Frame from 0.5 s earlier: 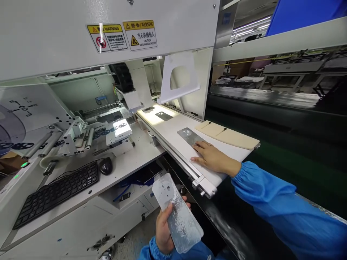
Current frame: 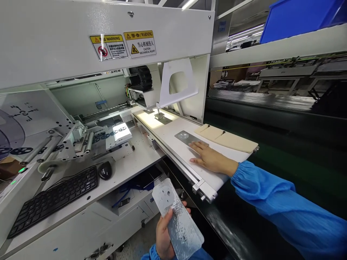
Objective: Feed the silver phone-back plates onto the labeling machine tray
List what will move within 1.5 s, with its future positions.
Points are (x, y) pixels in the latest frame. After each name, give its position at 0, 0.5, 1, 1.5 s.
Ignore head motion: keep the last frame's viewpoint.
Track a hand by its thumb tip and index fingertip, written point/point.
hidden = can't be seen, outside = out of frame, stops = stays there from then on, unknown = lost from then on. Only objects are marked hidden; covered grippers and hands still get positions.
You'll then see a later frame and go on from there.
single silver phone-back plate: (191, 141) (190, 139) (202, 147) (204, 143)
right hand: (188, 158)/(190, 144) (188, 159)/(191, 146) (198, 171)/(202, 155) (199, 165)/(204, 151)

